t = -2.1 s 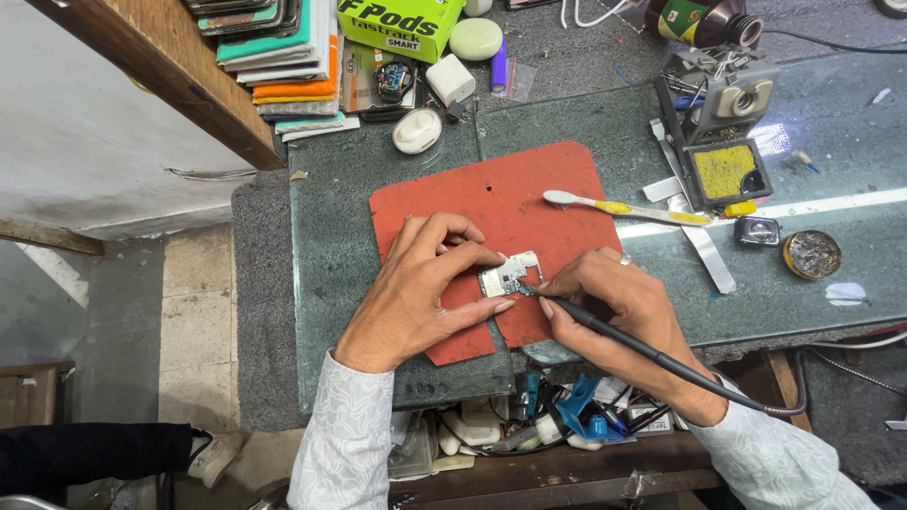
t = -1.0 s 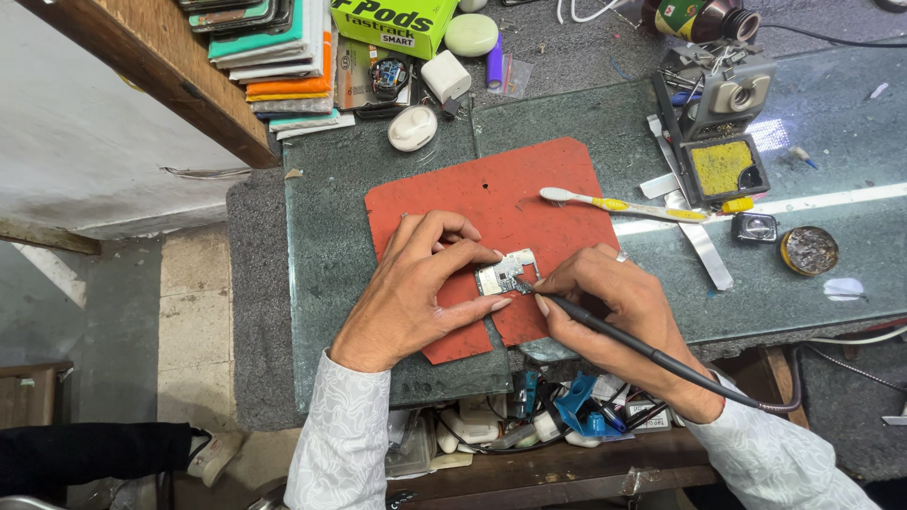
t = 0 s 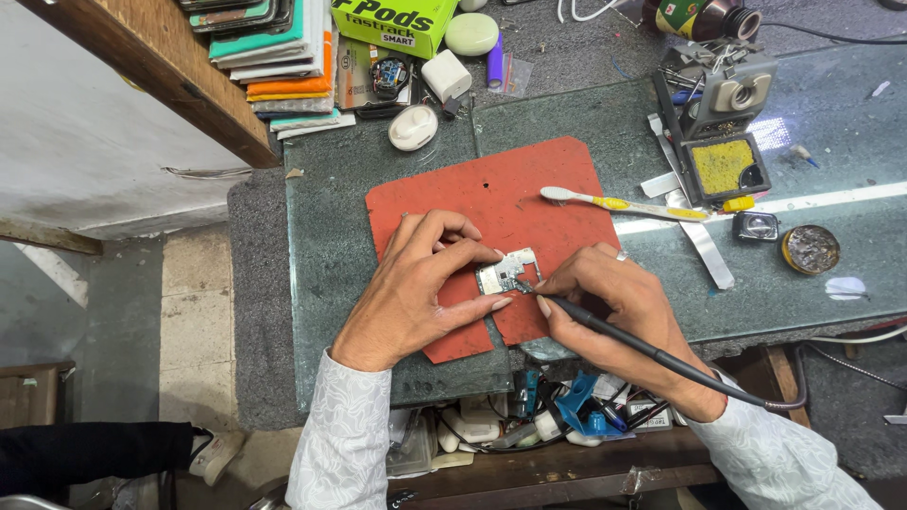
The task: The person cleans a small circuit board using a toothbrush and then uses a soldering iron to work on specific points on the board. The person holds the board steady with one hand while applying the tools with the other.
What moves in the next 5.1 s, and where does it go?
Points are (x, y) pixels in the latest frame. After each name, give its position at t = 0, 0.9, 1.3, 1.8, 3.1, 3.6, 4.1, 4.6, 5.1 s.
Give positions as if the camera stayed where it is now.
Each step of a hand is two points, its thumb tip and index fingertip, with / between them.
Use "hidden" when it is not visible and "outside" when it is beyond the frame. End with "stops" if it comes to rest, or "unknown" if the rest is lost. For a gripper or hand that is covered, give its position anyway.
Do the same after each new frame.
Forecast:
black soldering iron: (629, 340) (647, 342) (645, 340) (626, 340) (617, 343) stops
left hand: (503, 310)/(496, 262) (489, 299)/(500, 253) (488, 281)/(474, 235) (499, 315)/(486, 243) stops

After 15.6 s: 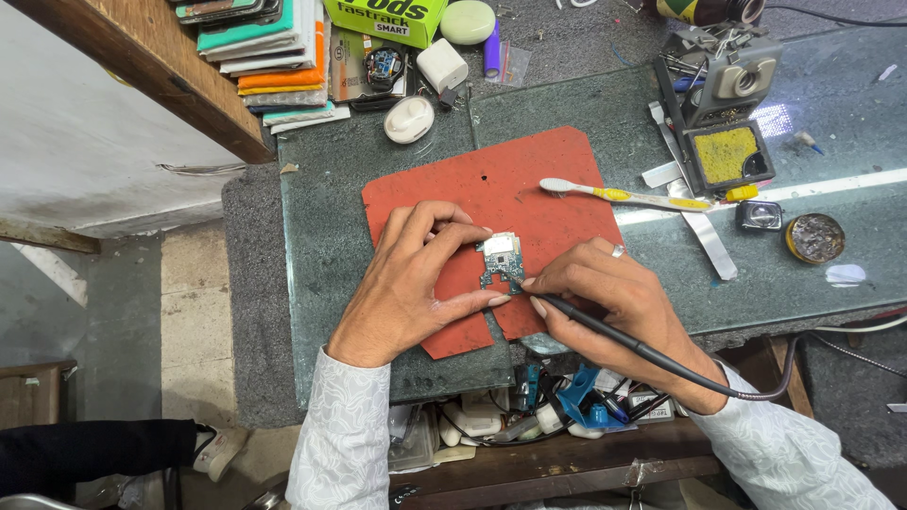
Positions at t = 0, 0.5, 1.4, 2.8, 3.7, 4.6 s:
black soldering iron: (618, 336) (619, 335) (885, 328) (837, 340) (638, 317) (639, 319)
left hand: (501, 308)/(487, 238) (500, 308)/(486, 238) (496, 306)/(479, 240) (497, 304)/(479, 237) (499, 296)/(473, 228) (465, 291)/(490, 224)
right hand: (545, 311)/(534, 291) (546, 311)/(537, 290) (834, 278)/(848, 274) (760, 240)/(755, 234) (546, 277)/(550, 264) (549, 278)/(551, 266)

